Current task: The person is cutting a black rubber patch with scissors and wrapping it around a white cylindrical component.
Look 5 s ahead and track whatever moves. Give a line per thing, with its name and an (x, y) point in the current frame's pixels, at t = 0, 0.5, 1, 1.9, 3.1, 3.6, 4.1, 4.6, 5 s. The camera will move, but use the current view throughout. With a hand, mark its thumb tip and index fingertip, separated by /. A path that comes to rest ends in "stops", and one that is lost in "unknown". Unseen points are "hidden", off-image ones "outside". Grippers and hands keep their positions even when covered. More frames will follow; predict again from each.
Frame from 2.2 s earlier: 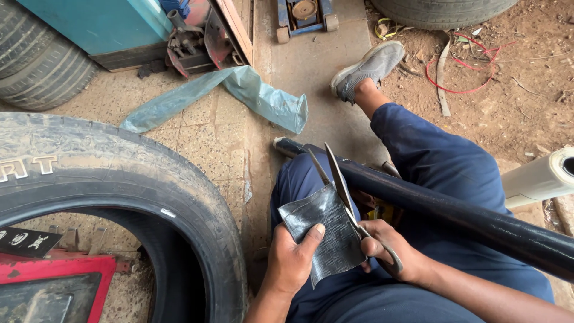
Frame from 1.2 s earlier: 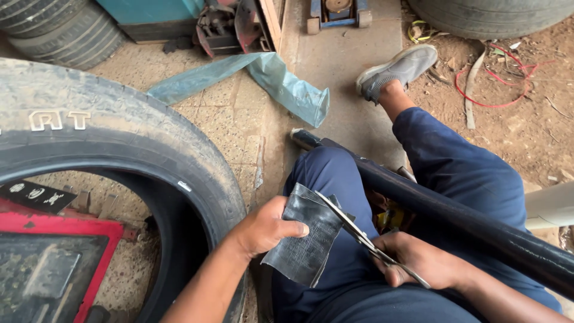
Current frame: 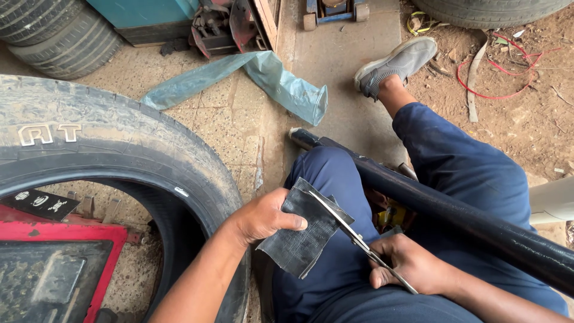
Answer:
black rubber patch: (305, 231) (310, 235) (311, 243) (316, 247) (322, 255) (323, 257) (322, 258) (324, 262) (323, 264)
left hand: (303, 224)/(316, 211) (308, 230)/(320, 218) (312, 236)/(324, 224) (323, 228)/(329, 228) (329, 235)/(332, 239) (332, 237)/(337, 236) (332, 238)/(337, 234) (336, 242)/(341, 240) (333, 231)/(337, 235)
right hand: (372, 285)/(385, 273) (369, 286)/(385, 271) (367, 287)/(384, 270) (374, 292)/(381, 270) (371, 298)/(378, 269) (374, 294)/(380, 269) (372, 292)/(381, 272) stops

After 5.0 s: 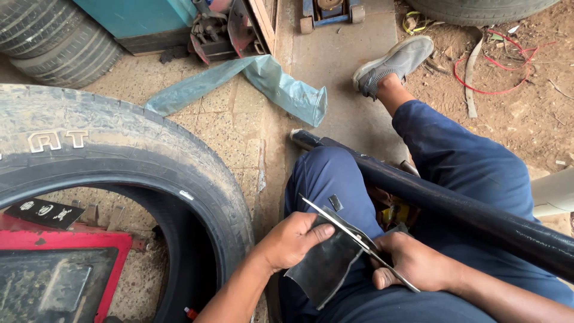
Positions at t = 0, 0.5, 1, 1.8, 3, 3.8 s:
metal scissors: (364, 246) (360, 248) (359, 248) (356, 246) (349, 242) (434, 235)
black rubber patch: (325, 263) (324, 271) (323, 272) (321, 277) (304, 247) (309, 229)
left hand: (333, 229)/(337, 234) (338, 238)/(346, 234) (340, 241)/(351, 234) (337, 243)/(348, 235) (293, 216)/(304, 215) (300, 199)/(308, 210)
right hand: (373, 285)/(384, 272) (369, 288)/(380, 271) (371, 289)/(380, 271) (361, 282)/(374, 268) (357, 273)/(369, 265) (474, 252)/(470, 246)

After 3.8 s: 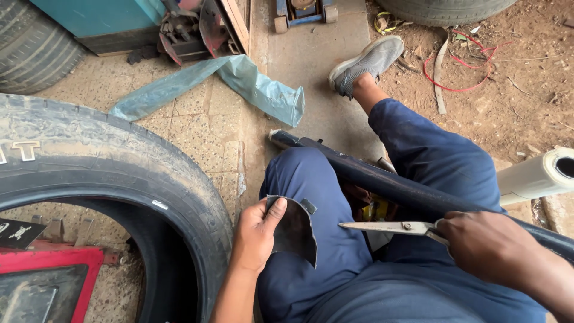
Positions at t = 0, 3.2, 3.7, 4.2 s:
right hand: (453, 242)/(448, 237) (234, 139)/(233, 133) (249, 131)/(249, 126) (282, 139)/(282, 139)

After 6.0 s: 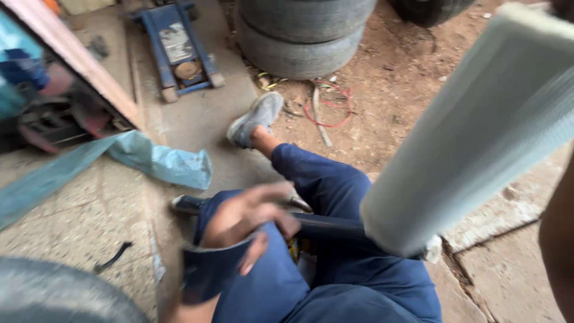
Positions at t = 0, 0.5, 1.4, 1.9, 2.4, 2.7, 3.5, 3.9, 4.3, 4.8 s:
black rubber patch: (215, 269) (246, 279) outside outside outside outside outside outside outside outside
white roll with black rubber lining: hidden (277, 219) (197, 261) (193, 266) (191, 272) (193, 270) (190, 281) (204, 282) (223, 284) (243, 285)
left hand: (257, 211)/(278, 205) (275, 251)/(299, 211) (217, 262)/(236, 255) (213, 263)/(237, 259) (214, 264)/(240, 271) (215, 263)/(240, 273) (201, 291)/(237, 277) (208, 298)/(232, 290) (204, 316)/(224, 304) outside

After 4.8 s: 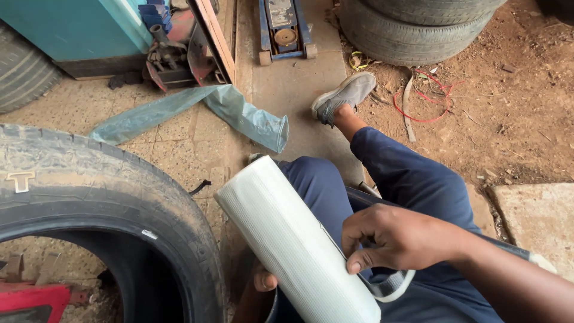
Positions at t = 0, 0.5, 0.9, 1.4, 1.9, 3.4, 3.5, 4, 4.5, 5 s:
black rubber patch: (276, 307) (252, 297) (253, 300) (270, 302) (270, 302) (265, 285) (271, 277) (283, 279) (299, 275) (321, 263)
white roll with black rubber lining: (296, 247) (302, 246) (304, 242) (298, 242) (304, 239) (298, 242) (299, 244) (313, 245) stops
left hand: (251, 291)/(268, 280) (263, 288)/(279, 267) (275, 233)/(281, 215) (309, 254)/(264, 202) (305, 251)/(255, 202) (270, 213)/(286, 216) (276, 205)/(288, 210) (292, 205)/(304, 211) (310, 209)/(319, 223) (320, 203)/(320, 214)
right hand: (348, 276)/(353, 256) (357, 266)/(385, 257) (346, 264)/(374, 268) (374, 248)/(397, 256) (414, 236)/(420, 253) (402, 236)/(407, 251) (399, 239)/(398, 252) (320, 219)/(327, 215) (327, 221)/(340, 230) (334, 216)/(347, 229)

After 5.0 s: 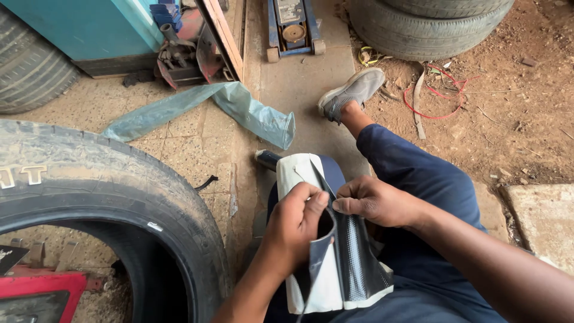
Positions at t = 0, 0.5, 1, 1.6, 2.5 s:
black rubber patch: (320, 251) (286, 237) (292, 238) (321, 253) (318, 273)
left hand: (320, 192)/(321, 204) (298, 170)/(307, 184) (299, 173)/(309, 187) (319, 186)/(323, 200) (330, 207)/(327, 218)
right hand: (336, 207)/(350, 219) (314, 183)/(332, 199) (339, 175)/(340, 189) (376, 226)/(372, 231) (415, 229)/(430, 236)

